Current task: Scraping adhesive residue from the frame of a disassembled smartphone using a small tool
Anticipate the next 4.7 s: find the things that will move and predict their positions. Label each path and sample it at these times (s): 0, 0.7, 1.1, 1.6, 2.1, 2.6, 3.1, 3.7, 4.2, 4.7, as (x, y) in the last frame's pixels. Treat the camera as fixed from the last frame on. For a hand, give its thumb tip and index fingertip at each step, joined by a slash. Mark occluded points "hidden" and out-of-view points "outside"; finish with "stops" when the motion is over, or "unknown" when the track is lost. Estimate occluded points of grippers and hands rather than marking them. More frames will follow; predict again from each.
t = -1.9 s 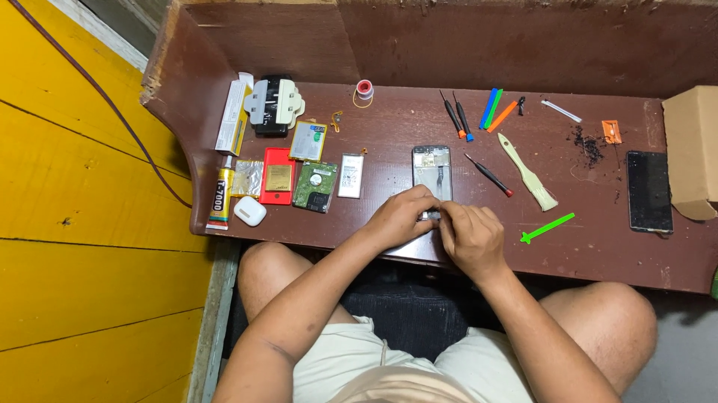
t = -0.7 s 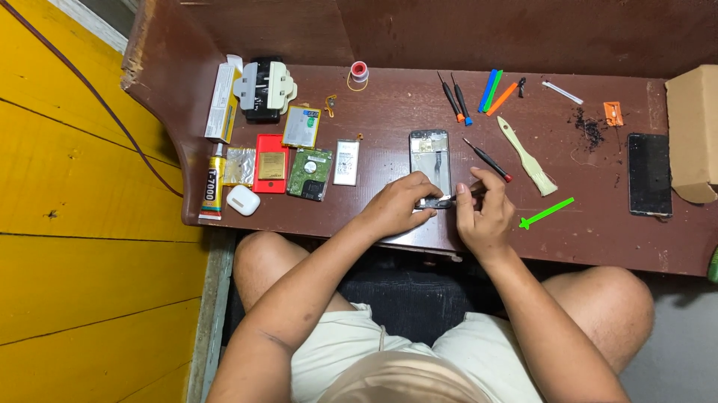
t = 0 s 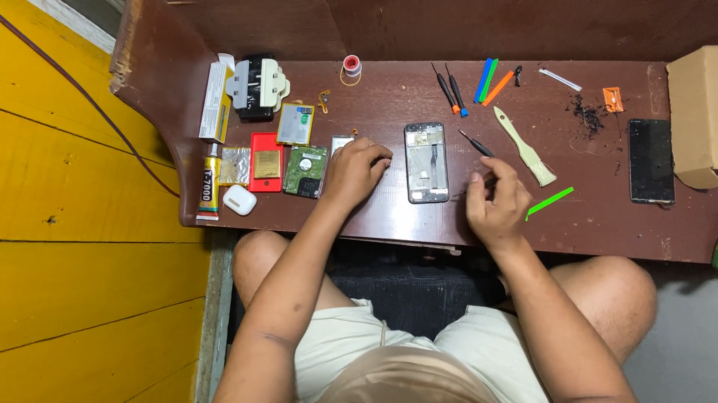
small black screwdriver with purple cap: (476, 190) (469, 190) (469, 190) (469, 191) (468, 190) (468, 189) (467, 190) (460, 190) (443, 192) (450, 184)
left hand: (387, 162)/(389, 158) (389, 171)/(391, 166) (389, 171)/(391, 165) (384, 158)/(387, 154) (378, 151)/(378, 144) (392, 161)/(394, 156) (428, 199)/(429, 190) stops
right hand: (478, 174)/(485, 161) (464, 176)/(470, 163) (464, 177)/(470, 164) (463, 177)/(468, 165) (464, 177)/(469, 165) (463, 177)/(469, 164) (463, 176)/(469, 164) (455, 182)/(456, 166) (446, 180)/(448, 171) (451, 183)/(455, 170)

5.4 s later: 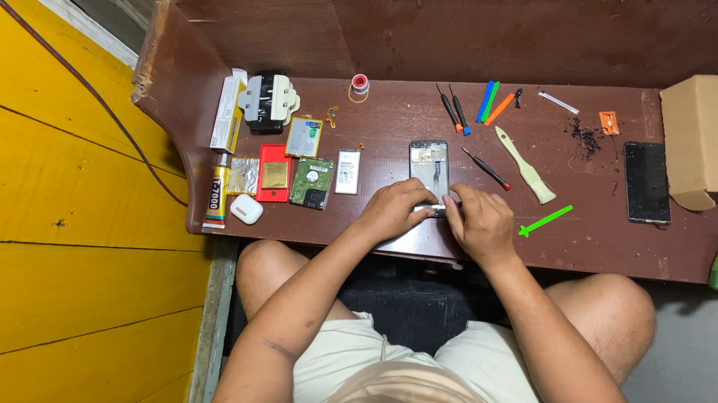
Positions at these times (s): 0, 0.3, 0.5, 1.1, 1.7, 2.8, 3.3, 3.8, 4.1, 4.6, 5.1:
small black screwdriver with purple cap: (452, 200) (454, 202) (456, 201) (455, 202) (468, 205) (464, 207) (466, 201) (465, 201) (464, 200) (464, 200) (465, 210)
left hand: (432, 212)/(433, 203) (433, 213)/(433, 203) (433, 213)/(432, 203) (433, 213)/(432, 203) (433, 213)/(432, 204) (432, 212)/(433, 204) (437, 212)/(436, 202) (412, 188)/(413, 186) (395, 186)/(394, 181) stops
right hand: (450, 200)/(453, 187) (450, 200)/(452, 185) (457, 199)/(453, 185) (459, 199)/(457, 187) (475, 195)/(478, 181) (468, 199)/(468, 183) (477, 199)/(481, 184) (474, 198)/(479, 184) (473, 197)/(478, 184) (473, 197)/(477, 184) (470, 200)/(471, 189)

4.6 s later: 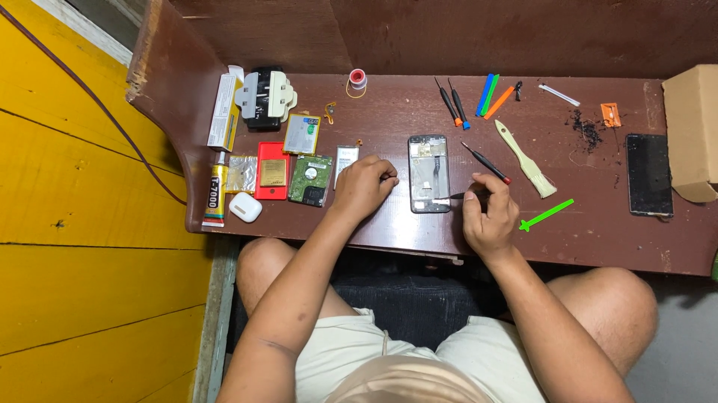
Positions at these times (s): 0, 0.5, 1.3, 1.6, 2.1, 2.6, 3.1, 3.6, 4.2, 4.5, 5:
small black screwdriver with purple cap: (463, 195) (465, 205) (462, 204) (461, 204) (452, 203) (450, 202) (449, 200) (454, 201) stops
left hand: (393, 182)/(392, 178) (391, 181)/(391, 176) (427, 211)/(429, 197) (426, 215)/(427, 199) (425, 218)/(428, 197) (424, 219)/(428, 194) (418, 232)/(428, 194) stops
right hand: (473, 192)/(477, 179) (470, 195)/(471, 184) (467, 194)/(466, 184) (466, 194)/(464, 184) (461, 194)/(455, 187) (458, 196)/(455, 185) (447, 198)/(451, 188) (459, 193)/(456, 189) (450, 197)/(454, 186) (459, 197)/(455, 186) (462, 197)/(460, 185)

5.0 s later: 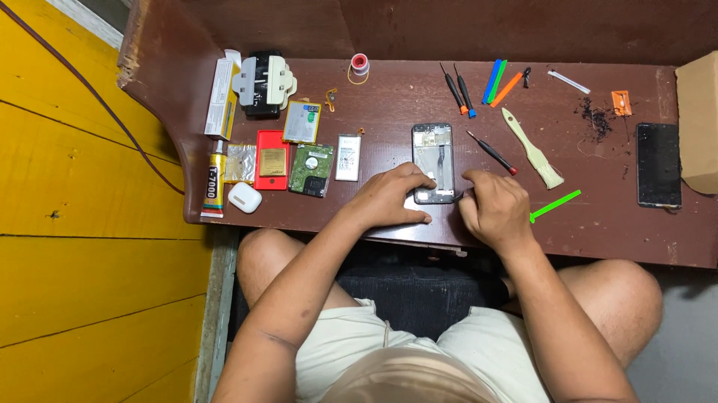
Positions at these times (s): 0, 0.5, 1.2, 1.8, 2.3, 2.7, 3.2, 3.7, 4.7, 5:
small black screwdriver with purple cap: (462, 195) (472, 193) (471, 186) (464, 195) (456, 195) (450, 195) (443, 201) (441, 193) stops
left hand: (428, 222)/(431, 188) (439, 212)/(439, 191) (401, 166)/(403, 160) (399, 175)/(400, 172) (410, 175)/(412, 168) (433, 204)/(436, 192) (430, 204)/(431, 200) stops
right hand: (468, 188)/(465, 176) (477, 185)/(473, 178) (485, 182)/(483, 176) (457, 192)/(454, 185) (457, 194)/(452, 186) (456, 192)/(450, 184) (444, 196)/(443, 188) (431, 192)/(428, 184) (433, 192)/(446, 183) (434, 194)/(433, 186)

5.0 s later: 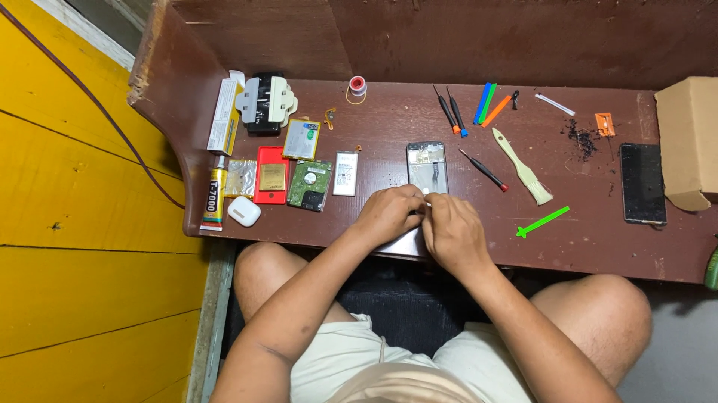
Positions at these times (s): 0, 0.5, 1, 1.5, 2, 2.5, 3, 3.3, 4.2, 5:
small black screwdriver with purple cap: (434, 207) (433, 206) (435, 208) (436, 211) (435, 208) (460, 208) (460, 209) (448, 211) hidden hidden
left hand: (419, 217)/(423, 212) (418, 217)/(423, 213) (421, 217)/(425, 213) (421, 218)/(425, 214) (422, 218)/(423, 214) (424, 223)/(425, 213) (397, 188)/(400, 186) (393, 188)/(394, 185) (406, 214)/(414, 201) (408, 209)/(411, 203)
right hand: (427, 209)/(427, 200) (428, 206)/(434, 199) (430, 208)/(433, 198) (433, 209)/(435, 203) (435, 209)/(441, 200) (465, 197)/(470, 195) (461, 200)/(465, 195) (439, 208)/(446, 202) (410, 210)/(413, 201) (414, 196)/(415, 184)

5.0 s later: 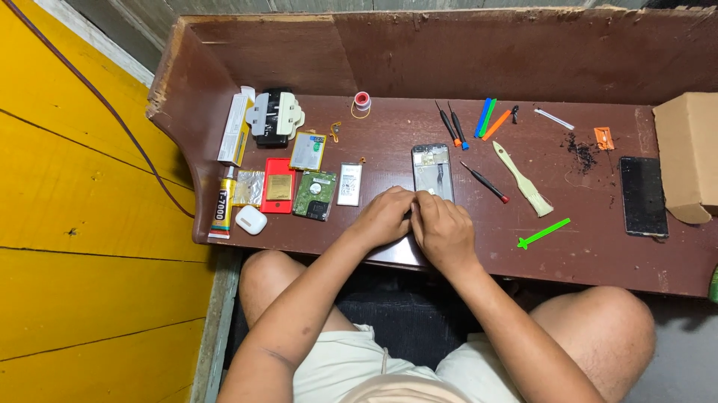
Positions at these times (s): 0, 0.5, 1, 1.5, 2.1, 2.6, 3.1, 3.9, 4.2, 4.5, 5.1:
left hand: (410, 219)/(414, 213) (414, 220)/(423, 202) (411, 219)/(410, 222) (412, 220)/(420, 211) (418, 222)/(414, 217) (417, 223)/(416, 217) (415, 224)/(426, 207) stops

